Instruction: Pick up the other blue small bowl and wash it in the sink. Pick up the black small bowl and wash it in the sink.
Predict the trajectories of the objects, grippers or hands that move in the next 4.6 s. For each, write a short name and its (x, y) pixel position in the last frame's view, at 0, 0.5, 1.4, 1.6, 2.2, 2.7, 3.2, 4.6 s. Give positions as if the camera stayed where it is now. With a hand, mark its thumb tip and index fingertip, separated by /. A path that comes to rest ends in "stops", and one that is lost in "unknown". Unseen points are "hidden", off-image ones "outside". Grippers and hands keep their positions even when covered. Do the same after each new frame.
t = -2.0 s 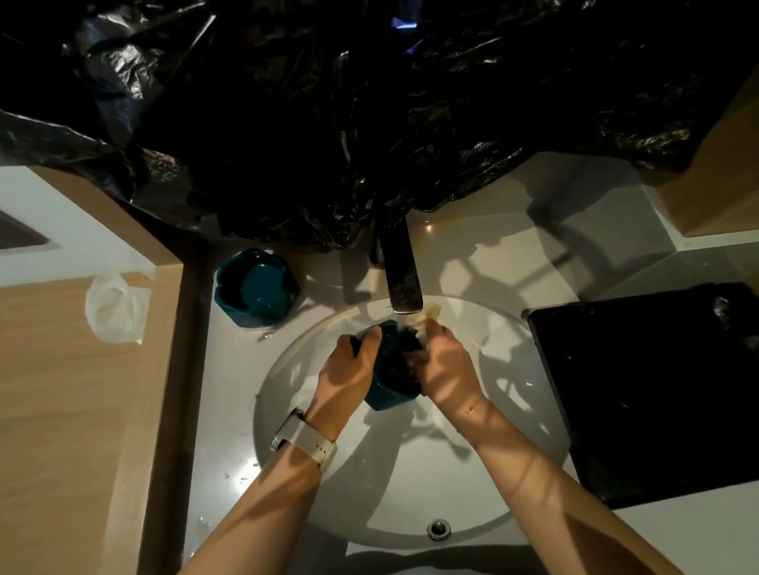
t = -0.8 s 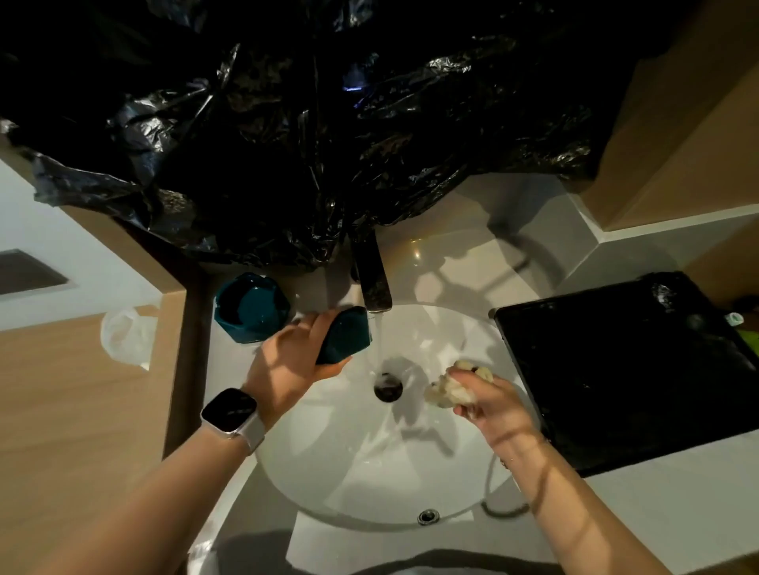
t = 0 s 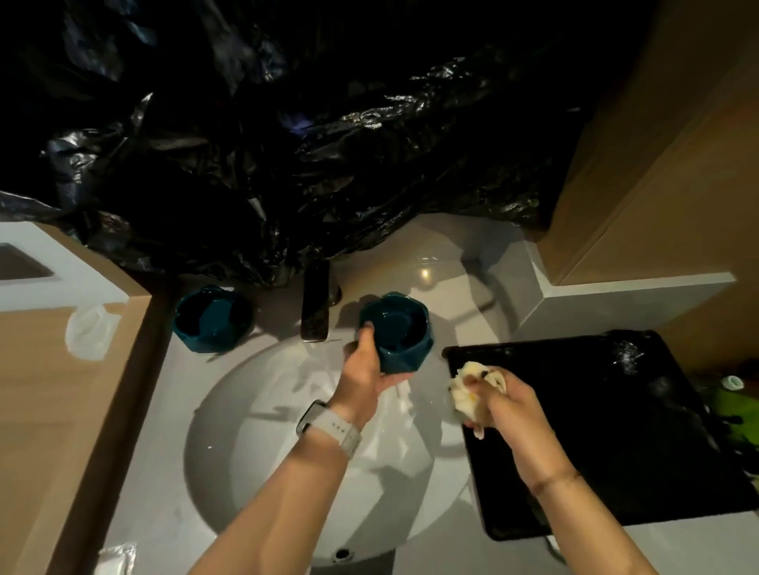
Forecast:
blue faceted small bowl: (397, 332) (387, 286) (385, 293) stops
black small bowl: (626, 354) (626, 354) (626, 354) (626, 354) (597, 366) (403, 374) (325, 372) (324, 371)
cream patterned cloth: (473, 392) (470, 370) (623, 429) (649, 441) (643, 439) (502, 415) (375, 398) (349, 365)
left hand: (372, 322)/(383, 327) (370, 274)/(374, 292) (558, 385)/(559, 375) (626, 357)/(600, 364) (574, 357)/(569, 362) (383, 380)/(379, 379) (300, 378)/(314, 375) (309, 370)/(323, 371)
right hand: (464, 377)/(459, 374) (461, 355)/(459, 361) (631, 425)/(619, 399) (653, 440)/(647, 415) (650, 436)/(639, 413) (508, 406)/(501, 390) (375, 380)/(380, 381) (343, 370)/(352, 352)

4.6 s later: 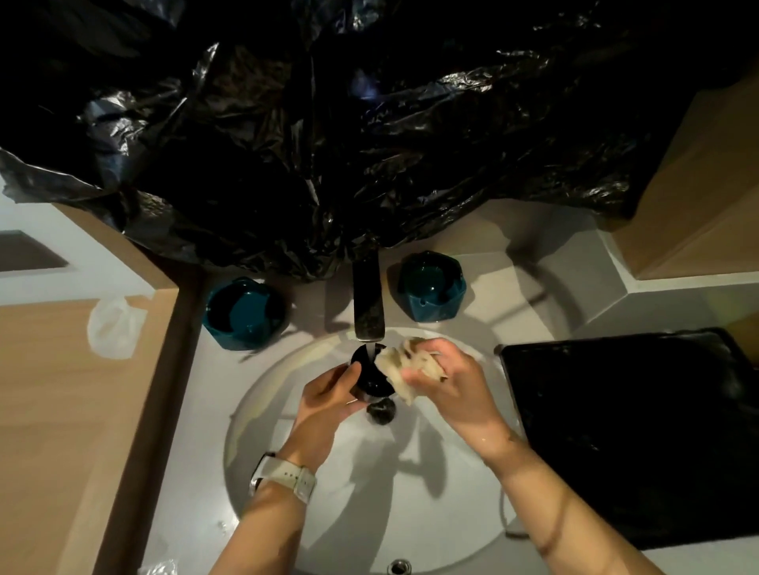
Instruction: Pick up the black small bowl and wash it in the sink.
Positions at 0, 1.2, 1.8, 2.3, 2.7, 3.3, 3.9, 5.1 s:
black small bowl: (371, 371) (395, 384) (360, 380) (359, 399) (361, 397) (367, 383) (373, 391) (382, 383)
cream patterned cloth: (407, 366) (401, 369) (367, 363) (366, 373) (367, 374) (399, 387) (399, 409) (398, 381)
left hand: (360, 371)/(371, 371) (383, 360)/(395, 369) (351, 357)/(364, 362) (352, 373)/(362, 376) (353, 370)/(366, 375) (349, 371)/(370, 370) (361, 377)/(375, 379) (365, 353)/(377, 364)
right hand: (400, 372)/(410, 352) (410, 370)/(420, 378) (374, 376)/(357, 369) (359, 396)/(365, 413) (365, 392)/(379, 413) (401, 350)/(391, 368) (385, 350)/(374, 371) (388, 358)/(387, 370)

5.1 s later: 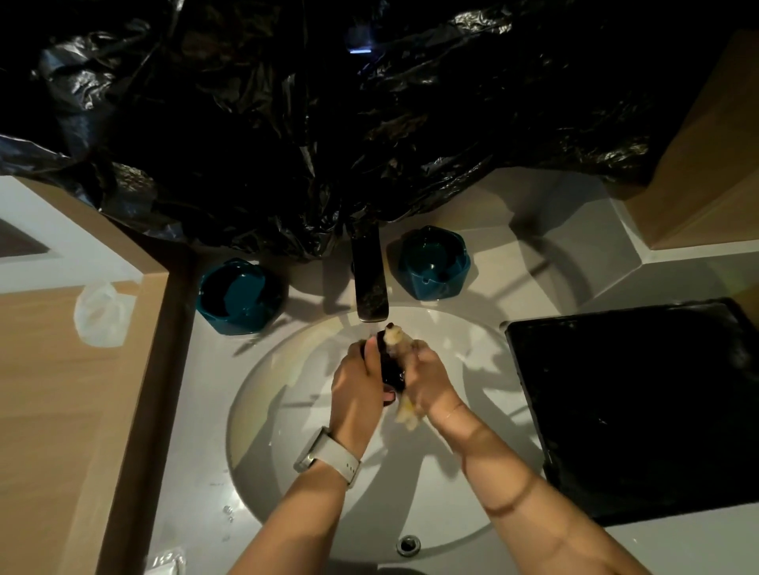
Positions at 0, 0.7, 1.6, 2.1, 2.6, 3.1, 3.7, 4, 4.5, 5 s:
black small bowl: (387, 364) (389, 364) (378, 372) (385, 350) (381, 360) (378, 377) (375, 349) (375, 355) (379, 349) (370, 346)
cream patterned cloth: (402, 362) (398, 353) (431, 366) (432, 379) (410, 364) (378, 344) (390, 396) (395, 397) (400, 371) (395, 367)
left hand: (368, 334)/(380, 345) (362, 331)/(378, 345) (354, 343)/(371, 356) (382, 361)/(385, 332) (384, 352)/(373, 370) (368, 354)/(386, 362) (351, 344)/(370, 343) (353, 342)/(376, 339) (363, 326)/(381, 342) (351, 336)/(383, 339)
right hand: (390, 338)/(390, 350) (402, 332)/(390, 345) (429, 317)/(421, 344) (404, 344)/(411, 352) (413, 331)/(403, 358) (373, 348)/(373, 358) (405, 335)/(377, 346) (404, 329)/(384, 333) (390, 342)/(380, 351) (384, 369)/(386, 356)

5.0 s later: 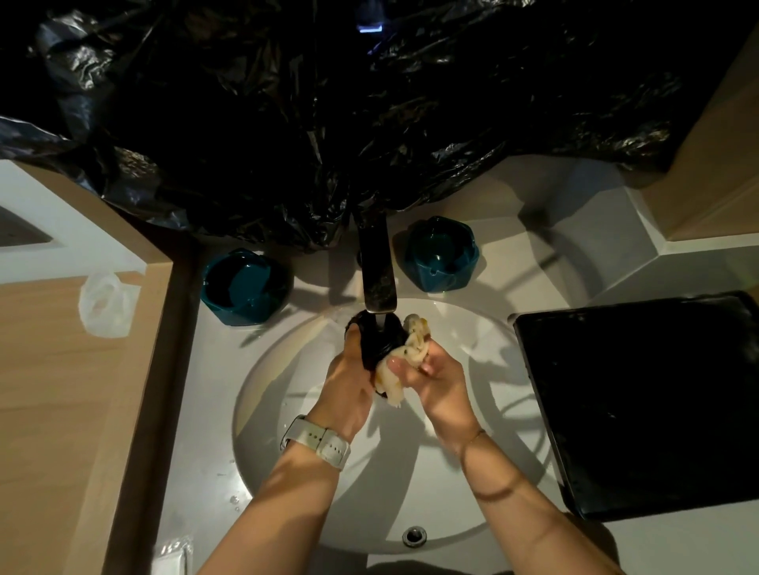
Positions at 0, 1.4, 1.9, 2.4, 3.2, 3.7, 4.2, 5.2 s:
black small bowl: (377, 338) (380, 334) (382, 339) (376, 335) (391, 357) (392, 344) (384, 350) (382, 348)
cream patterned cloth: (402, 359) (395, 352) (408, 334) (386, 353) (408, 335) (417, 330) (417, 345) (416, 331)
left hand: (358, 327)/(390, 331) (353, 318)/(378, 331) (358, 320)/(382, 334) (350, 322)/(372, 327) (375, 319)/(377, 336) (365, 329)/(392, 336) (366, 337)/(387, 334) (365, 325)/(385, 329)
right hand: (392, 361)/(393, 348) (395, 347)/(382, 334) (414, 309)/(389, 325) (400, 334)/(375, 341) (405, 312)/(387, 323) (418, 314)/(408, 321) (399, 359)/(400, 363) (404, 330)/(403, 333)

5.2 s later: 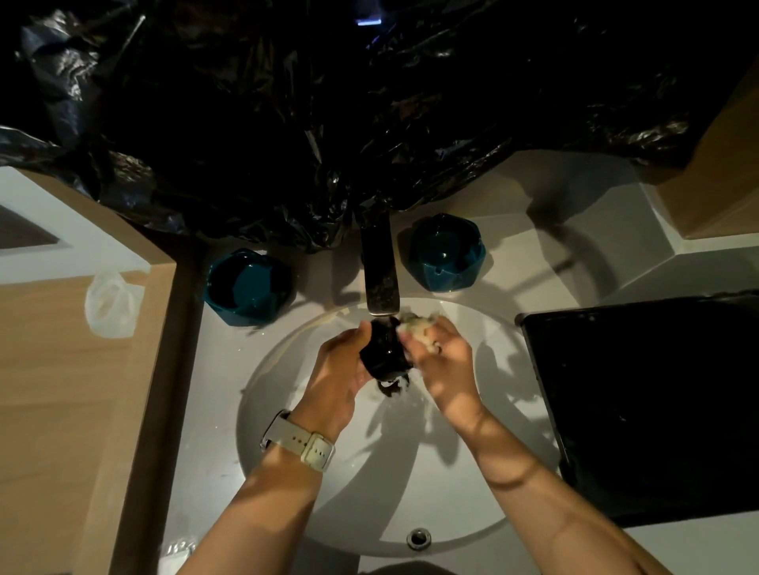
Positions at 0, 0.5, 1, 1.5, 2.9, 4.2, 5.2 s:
cream patterned cloth: (420, 332) (418, 354) (411, 382) (423, 375) (397, 334) (380, 340) (389, 334)
left hand: (368, 326)/(388, 330) (366, 332)/(390, 334) (383, 333)/(383, 347) (395, 356)/(396, 349) (379, 327)/(397, 335) (361, 339)/(377, 341) (367, 336)/(383, 341)
right hand: (408, 331)/(407, 334) (401, 360)/(399, 362) (408, 356)/(410, 373) (412, 336)/(432, 350) (407, 338)/(395, 346) (374, 350)/(366, 336) (395, 340)/(377, 331)

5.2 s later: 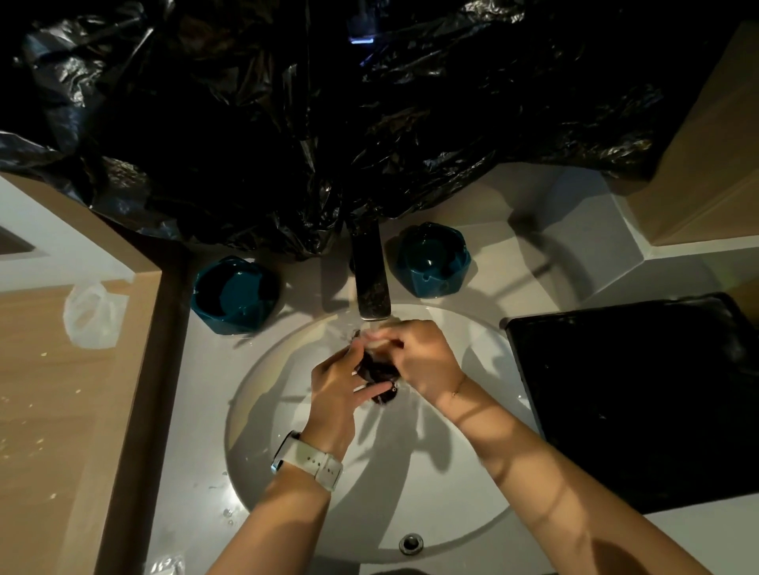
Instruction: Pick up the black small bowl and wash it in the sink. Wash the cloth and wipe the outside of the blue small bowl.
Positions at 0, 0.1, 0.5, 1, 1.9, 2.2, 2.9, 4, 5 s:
black small bowl: (376, 359) (373, 359) (372, 369) (376, 350) (359, 374) (351, 362) (374, 392) (539, 250) (538, 269)
cream patterned cloth: (379, 339) (386, 329) (377, 345) (419, 370) (438, 300) (412, 278) (472, 414) (569, 375) (442, 363)
black faucet lever: (366, 242) (366, 242) (366, 242) (366, 242) (366, 242) (365, 244) (371, 259) stops
left hand: (358, 342)/(373, 347) (363, 342)/(375, 347) (359, 348)/(374, 354) (365, 345)/(362, 326) (341, 348)/(345, 344) (331, 348)/(350, 344) (373, 388)/(368, 340) (489, 241)/(480, 241) (436, 386)/(414, 374)
right hand: (386, 345)/(367, 337) (393, 341)/(384, 348) (378, 348)/(367, 340) (429, 356)/(417, 350) (424, 296)/(405, 212) (403, 260)/(395, 200) (468, 394)/(465, 373) (555, 351)/(551, 341) (471, 369)/(454, 326)

